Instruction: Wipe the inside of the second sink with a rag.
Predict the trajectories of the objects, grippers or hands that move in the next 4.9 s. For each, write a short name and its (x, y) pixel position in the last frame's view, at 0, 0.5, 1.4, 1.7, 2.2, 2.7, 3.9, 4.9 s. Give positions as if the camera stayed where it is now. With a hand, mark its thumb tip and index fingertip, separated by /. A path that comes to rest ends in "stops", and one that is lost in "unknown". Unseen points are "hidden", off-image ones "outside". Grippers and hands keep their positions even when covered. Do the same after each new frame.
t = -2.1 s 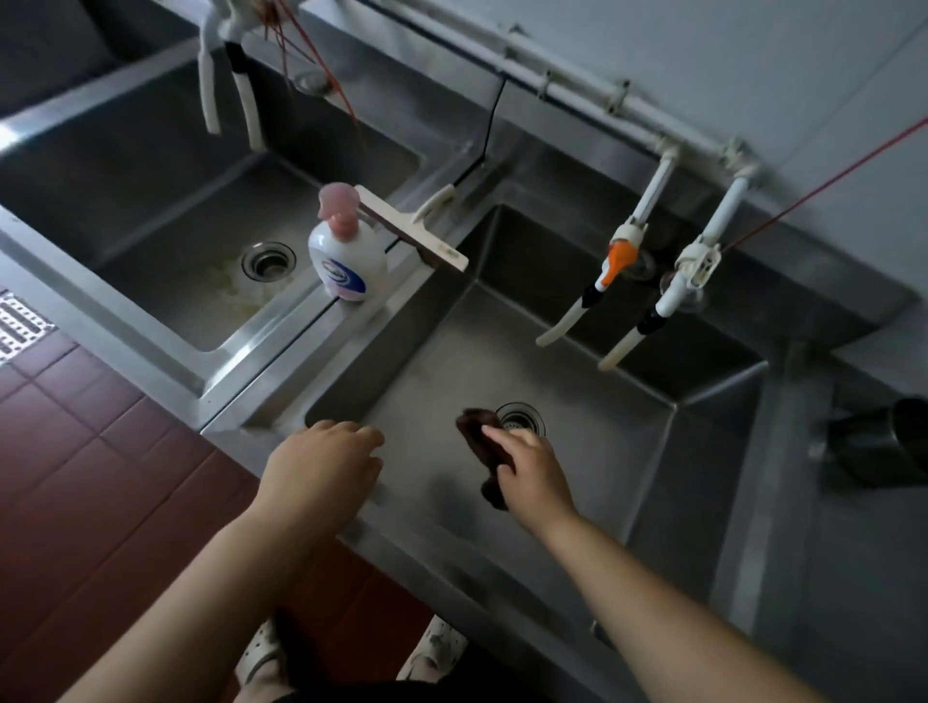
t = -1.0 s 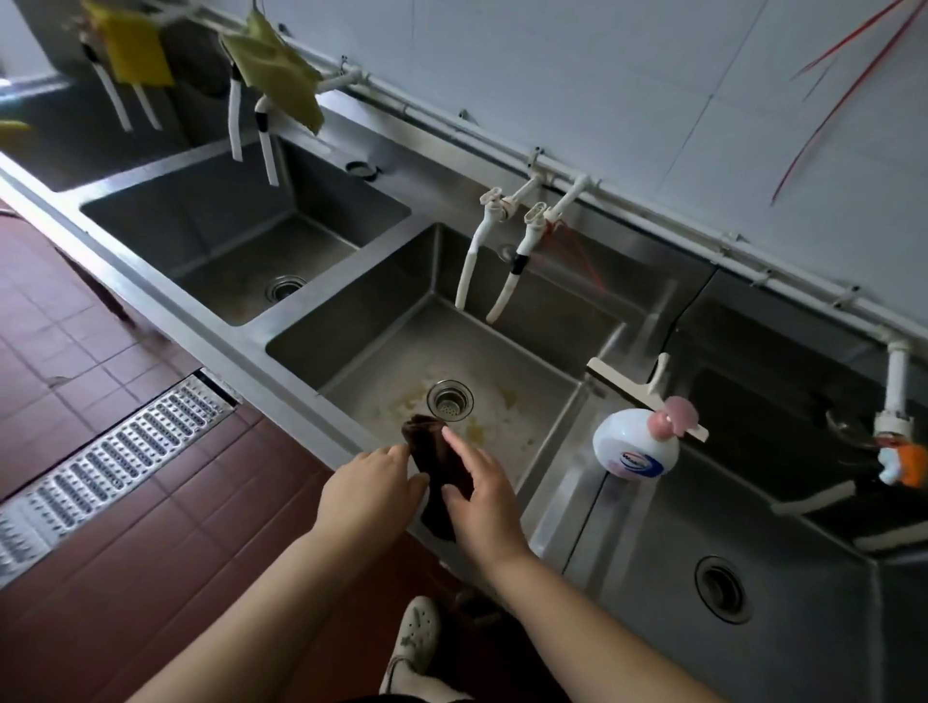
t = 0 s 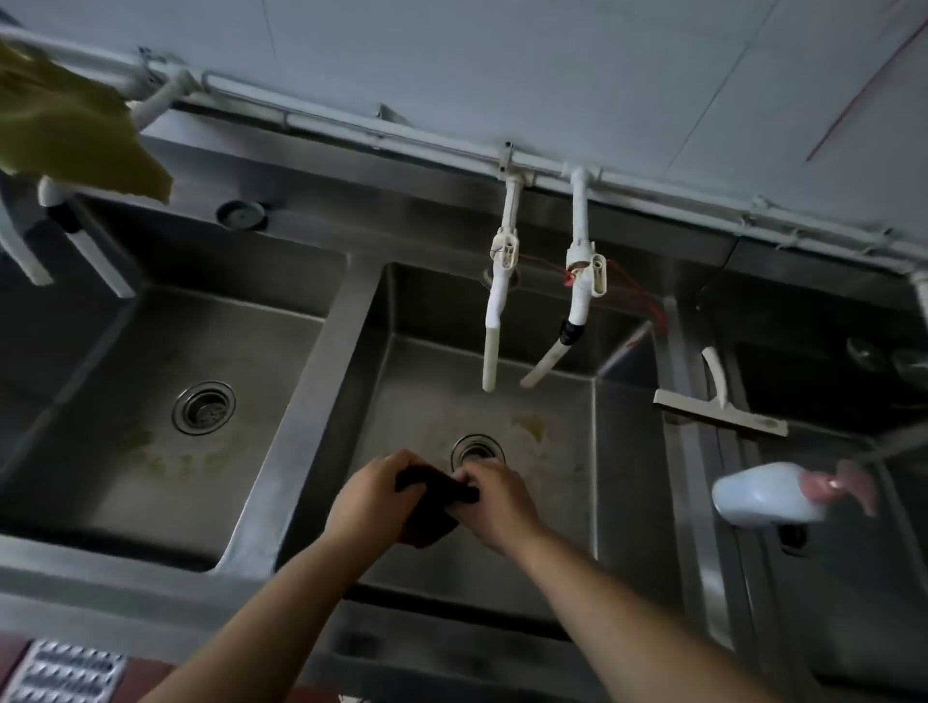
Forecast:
dark brown rag: (432, 502) (432, 520) (426, 451) (449, 377) (422, 439) (404, 468) (373, 498) (502, 525)
left hand: (416, 482)/(431, 476) (403, 494)/(414, 482) (369, 375)/(373, 377) (369, 365)/(373, 372) (365, 366)/(367, 373) (365, 367)/(367, 376) (364, 365)/(370, 374) (406, 484)/(406, 469)
right hand: (449, 502)/(454, 496) (451, 517)/(450, 504) (402, 480)/(413, 443) (423, 396)/(434, 367) (399, 471)/(399, 436) (396, 495)/(390, 467) (350, 526)/(345, 494) (490, 557)/(479, 516)

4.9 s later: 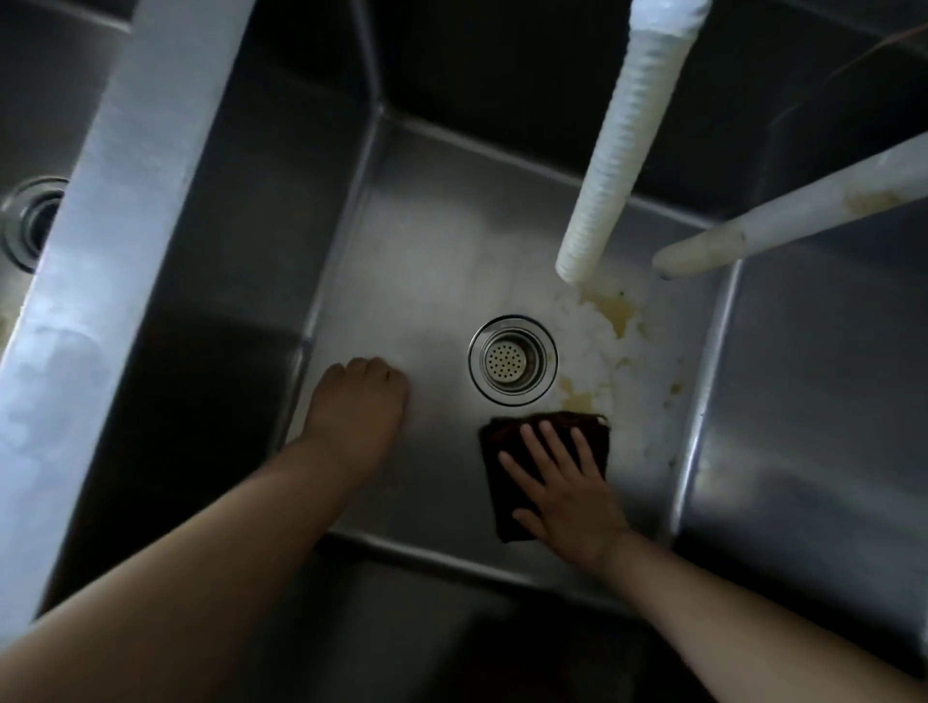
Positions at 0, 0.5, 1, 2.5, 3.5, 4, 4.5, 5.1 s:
dark brown rag: (542, 467) (498, 302) (560, 400) (496, 202) (628, 459) (649, 378) (678, 286) (620, 528)
left hand: (388, 405)/(392, 375) (389, 394)/(392, 352) (404, 421)/(394, 345) (402, 405)/(392, 339) (408, 435)/(397, 349) (412, 436)/(397, 347) (413, 434)/(398, 344) (412, 454)/(397, 352)
right hand: (517, 510)/(508, 448) (469, 332)/(474, 276) (527, 426)/(549, 379) (469, 237)/(476, 181) (578, 465)/(631, 429) (592, 391)/(652, 347) (638, 304)/(671, 254) (574, 569)/(599, 494)

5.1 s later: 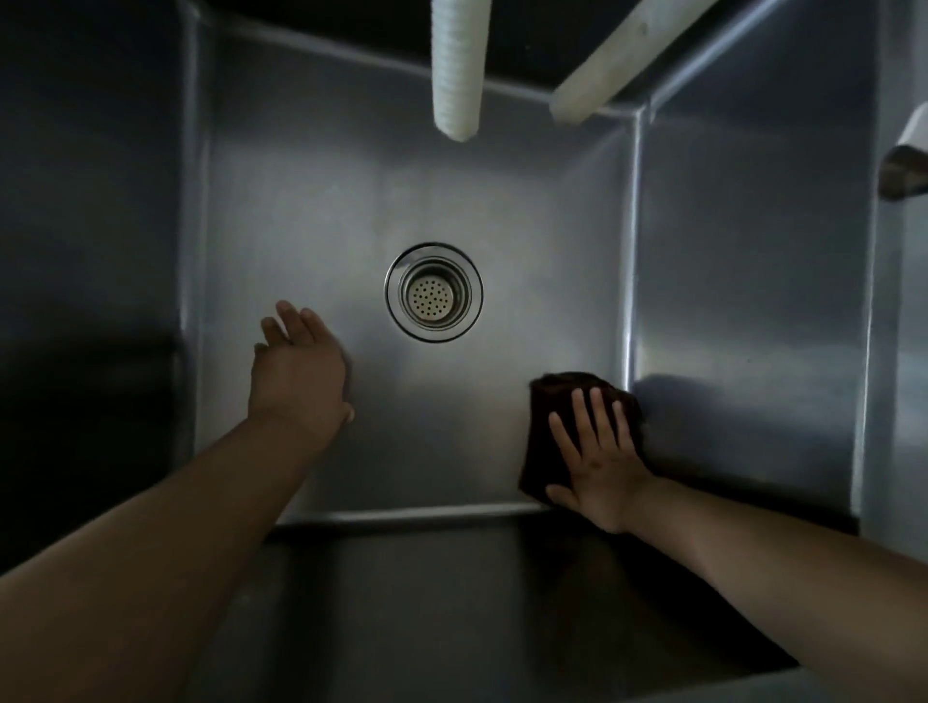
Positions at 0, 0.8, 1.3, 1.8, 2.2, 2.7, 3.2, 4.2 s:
dark brown rag: (577, 432) (465, 299) (450, 292) (453, 291) (452, 290) (453, 293) (454, 292) (462, 288)
left hand: (349, 416)/(302, 309) (342, 404)/(301, 307) (350, 404)/(301, 304) (351, 405)/(300, 306) (351, 404)/(300, 304) (349, 402)/(302, 304) (370, 367)/(390, 280) (380, 322)/(408, 272)
right hand: (542, 484)/(551, 406) (418, 330)/(442, 286) (405, 313)/(416, 293) (408, 320)/(430, 312) (404, 318)/(422, 286) (409, 306)/(430, 318) (403, 309)/(410, 288) (407, 315)/(421, 287)

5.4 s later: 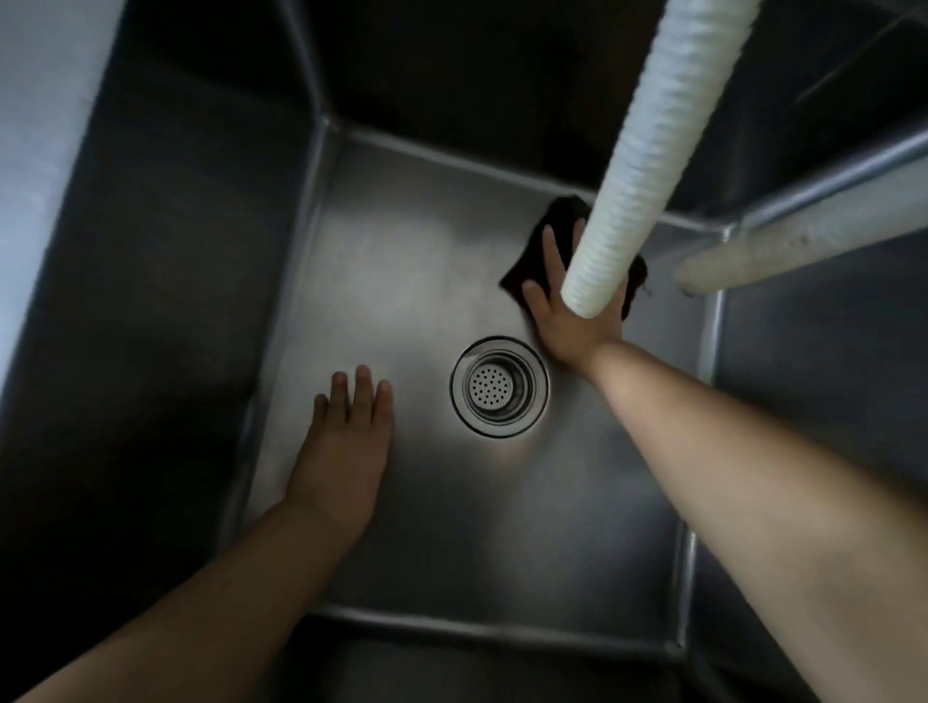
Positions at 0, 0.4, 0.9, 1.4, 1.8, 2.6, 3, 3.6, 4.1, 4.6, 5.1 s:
dark brown rag: (563, 264) (416, 280) (629, 250) (569, 474) (402, 380) (570, 490) (392, 436) (491, 207) (665, 340) (614, 517) (358, 404)
left hand: (368, 453)/(379, 371) (368, 450)/(379, 367) (372, 476)/(377, 371) (360, 452)/(378, 378) (339, 408)/(331, 333) (306, 311)/(314, 210) (145, 209)/(184, 183) (162, 210)/(171, 226) (167, 222)/(168, 217) (157, 223)/(162, 239) (167, 224)/(185, 252)
right hand: (529, 282)/(551, 230) (379, 333)/(363, 272) (574, 271)/(599, 216) (519, 523)/(539, 457) (379, 442)/(356, 377) (528, 554)/(534, 477) (365, 514)/(344, 438) (442, 250)/(454, 186) (618, 359)/(650, 311) (554, 567)/(574, 482) (303, 463)/(305, 375)

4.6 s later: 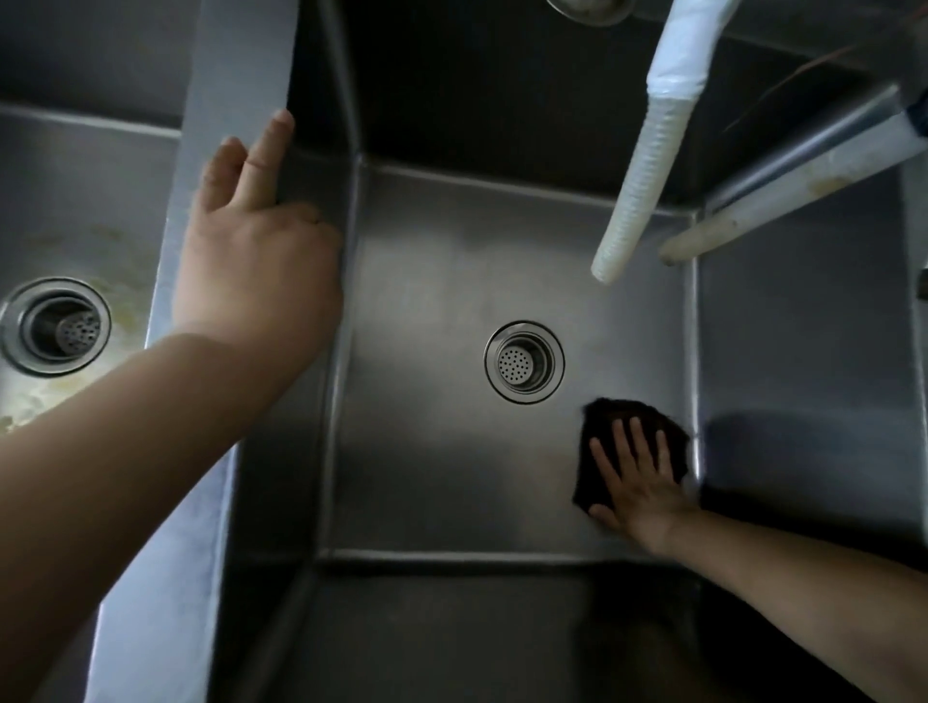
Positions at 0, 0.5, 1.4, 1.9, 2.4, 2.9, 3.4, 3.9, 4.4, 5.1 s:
dark brown rag: (629, 455) (415, 386) (550, 502) (661, 427) (648, 238) (431, 206) (383, 264) (396, 484) (552, 466) outside
left hand: (308, 257)/(305, 267) (318, 256)/(322, 274) (336, 263)/(322, 247) (474, 328)/(463, 320) (302, 241)/(295, 190) (293, 227)/(304, 229) (289, 237)/(299, 236) (287, 230)/(304, 228) (299, 271)/(308, 266) unknown
right hand: (586, 503)/(593, 433) (376, 439)/(370, 367) (548, 559)/(511, 516) (615, 457)/(645, 400) (596, 245)/(642, 217) (378, 221)/(406, 171) (346, 317)/(349, 258) (415, 557)/(374, 531) (549, 488)/(532, 458) outside

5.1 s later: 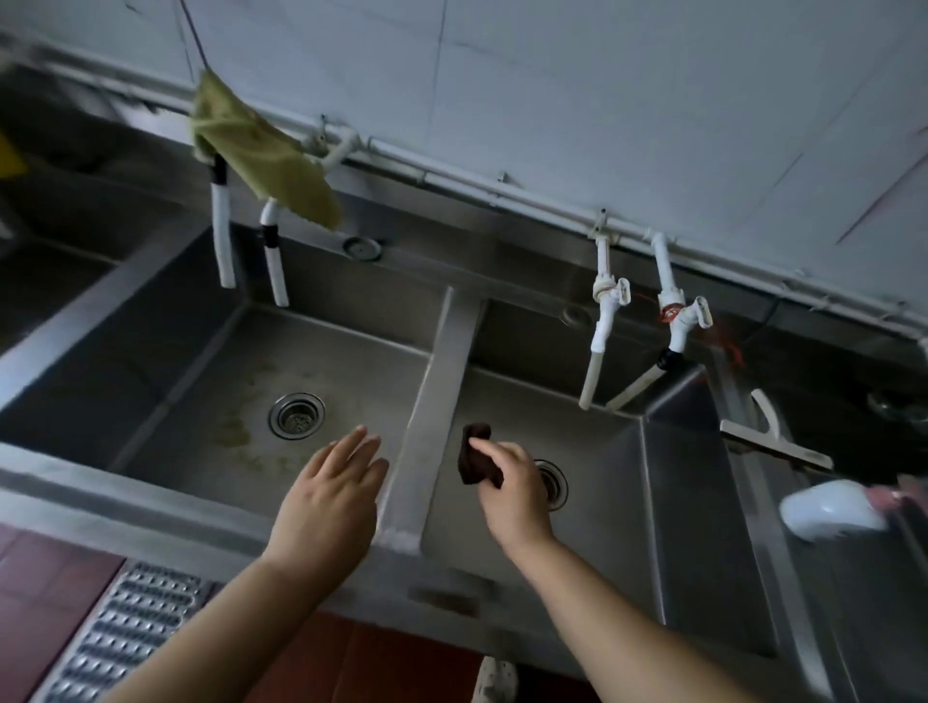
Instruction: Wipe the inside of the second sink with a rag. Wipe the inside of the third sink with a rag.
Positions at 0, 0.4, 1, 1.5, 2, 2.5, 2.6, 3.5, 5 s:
dark brown rag: (477, 455) (383, 421) (320, 349) (318, 358) (261, 417) (201, 430) (209, 438) (278, 332) (236, 337)
left hand: (366, 504)/(376, 476) (210, 557)/(222, 504) (175, 440)/(188, 389) (154, 346)/(174, 321) (109, 312)/(134, 290) (125, 301)/(133, 308) (125, 302)/(132, 309) (133, 296)/(141, 306) (130, 299)/(140, 308)
right hand: (488, 482)/(469, 442) (398, 452)/(373, 402) (331, 373)/(312, 332) (321, 378)/(313, 342) (253, 427)/(268, 405) (200, 443)/(211, 419) (201, 453)/(209, 430) (249, 344)/(269, 319) (213, 352)/(220, 329)

